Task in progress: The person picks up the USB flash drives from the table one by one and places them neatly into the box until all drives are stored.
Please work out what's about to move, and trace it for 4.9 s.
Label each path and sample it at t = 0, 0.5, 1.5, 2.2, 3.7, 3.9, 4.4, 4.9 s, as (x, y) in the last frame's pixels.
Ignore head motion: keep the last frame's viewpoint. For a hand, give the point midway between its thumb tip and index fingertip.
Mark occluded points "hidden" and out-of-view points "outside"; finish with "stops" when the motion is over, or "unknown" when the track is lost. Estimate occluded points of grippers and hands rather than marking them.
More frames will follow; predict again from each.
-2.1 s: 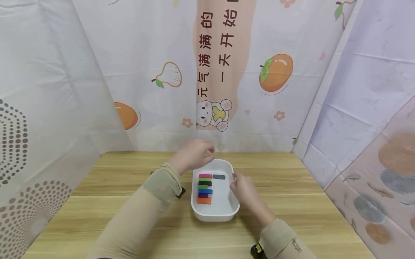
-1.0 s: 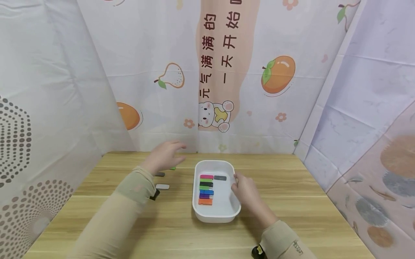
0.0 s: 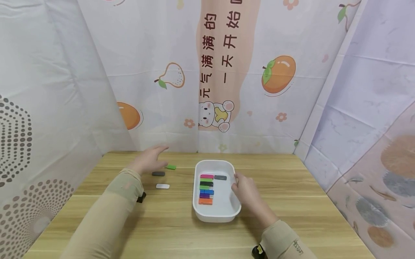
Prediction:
left hand: (165, 155) (160, 161) (154, 180) (153, 180) stops

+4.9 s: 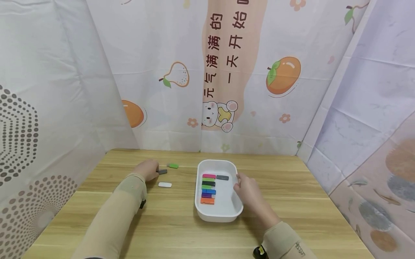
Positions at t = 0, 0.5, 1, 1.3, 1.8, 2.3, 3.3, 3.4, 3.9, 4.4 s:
gray USB flash drive: (162, 172) (161, 169) (163, 166) (165, 164) (172, 159) (181, 157) (201, 157) (202, 157) (214, 158) (222, 158)
left hand: (153, 176) (154, 174) (156, 171) (158, 168) (166, 164) (175, 163) (195, 162) (197, 162) (209, 163) (217, 163)

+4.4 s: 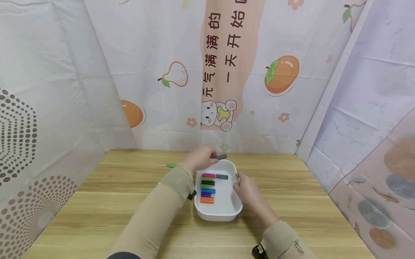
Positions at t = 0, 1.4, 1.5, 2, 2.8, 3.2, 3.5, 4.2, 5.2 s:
gray USB flash drive: (221, 157) (225, 176) (225, 178) (223, 181) stops
left hand: (216, 162) (218, 178) (218, 178) (216, 178) (220, 175) (223, 169) (222, 164) (206, 161) (180, 166)

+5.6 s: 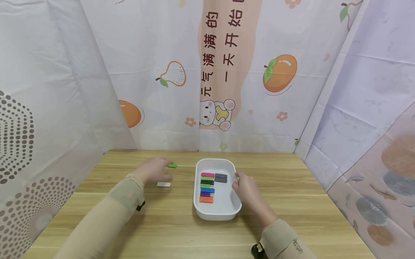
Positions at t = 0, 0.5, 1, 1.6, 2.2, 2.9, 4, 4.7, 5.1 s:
white USB flash drive: (163, 184) (163, 184) (164, 184) (164, 184) (164, 184) (166, 183) (177, 170) (188, 162) (194, 161)
left hand: (171, 172) (161, 181) (155, 187) (156, 189) (157, 189) (158, 188) (170, 175) (181, 168) (188, 165)

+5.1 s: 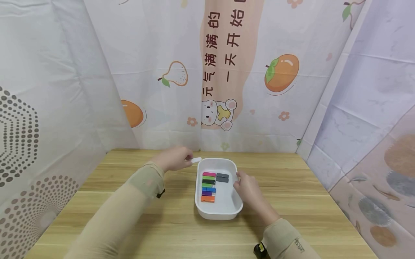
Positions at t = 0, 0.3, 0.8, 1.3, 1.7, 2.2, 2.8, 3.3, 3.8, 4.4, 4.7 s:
white USB flash drive: (195, 160) (202, 159) (214, 160) (221, 163) (222, 169) (222, 176) (221, 183) stops
left hand: (189, 165) (196, 164) (208, 165) (215, 167) (215, 173) (215, 176) stops

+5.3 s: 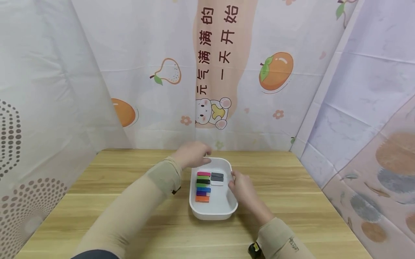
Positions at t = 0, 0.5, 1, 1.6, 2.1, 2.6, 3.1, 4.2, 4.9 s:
green USB flash drive: (167, 165) (167, 165) (167, 165) (167, 165) (167, 166) (167, 166) (165, 167) (187, 161) (207, 170)
left hand: (208, 160) (185, 148) (170, 151) (164, 163) (163, 173) (159, 171) (156, 170) (178, 166) (199, 176)

